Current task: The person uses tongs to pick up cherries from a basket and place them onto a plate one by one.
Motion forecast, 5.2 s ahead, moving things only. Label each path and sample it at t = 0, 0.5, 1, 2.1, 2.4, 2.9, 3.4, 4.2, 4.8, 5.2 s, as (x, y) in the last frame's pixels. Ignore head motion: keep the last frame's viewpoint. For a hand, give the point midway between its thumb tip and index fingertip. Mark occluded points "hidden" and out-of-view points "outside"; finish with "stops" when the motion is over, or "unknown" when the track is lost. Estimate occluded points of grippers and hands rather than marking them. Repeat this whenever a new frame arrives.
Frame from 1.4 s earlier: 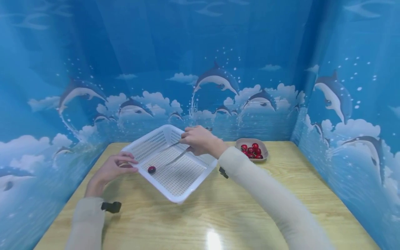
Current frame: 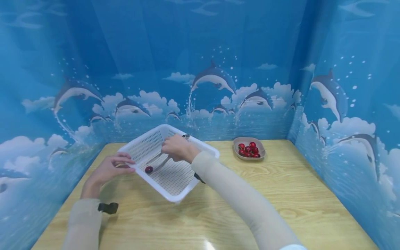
metal tongs: (164, 153) (161, 153) (159, 154) (168, 152) (171, 149) (176, 145) (186, 141) (210, 137) (232, 134) (247, 132)
dark red cherry: (149, 169) (149, 169) (149, 169) (154, 165) (156, 162) (158, 158) (165, 151) (184, 142) (204, 135) (221, 133)
right hand: (167, 157) (163, 157) (162, 157) (170, 155) (171, 153) (175, 149) (184, 144) (207, 138) (229, 133) (246, 133)

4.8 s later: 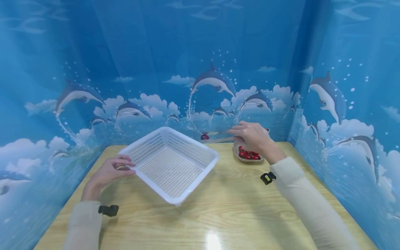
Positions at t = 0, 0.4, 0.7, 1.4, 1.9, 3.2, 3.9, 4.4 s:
metal tongs: (231, 135) (247, 134) (256, 136) (266, 144) (266, 146) (248, 167) (249, 170) (249, 171)
dark red cherry: (204, 137) (221, 134) (231, 136) (245, 143) (246, 144) stops
right hand: (229, 135) (245, 135) (254, 137) (265, 143) (264, 146) (247, 166) (249, 171) (249, 173)

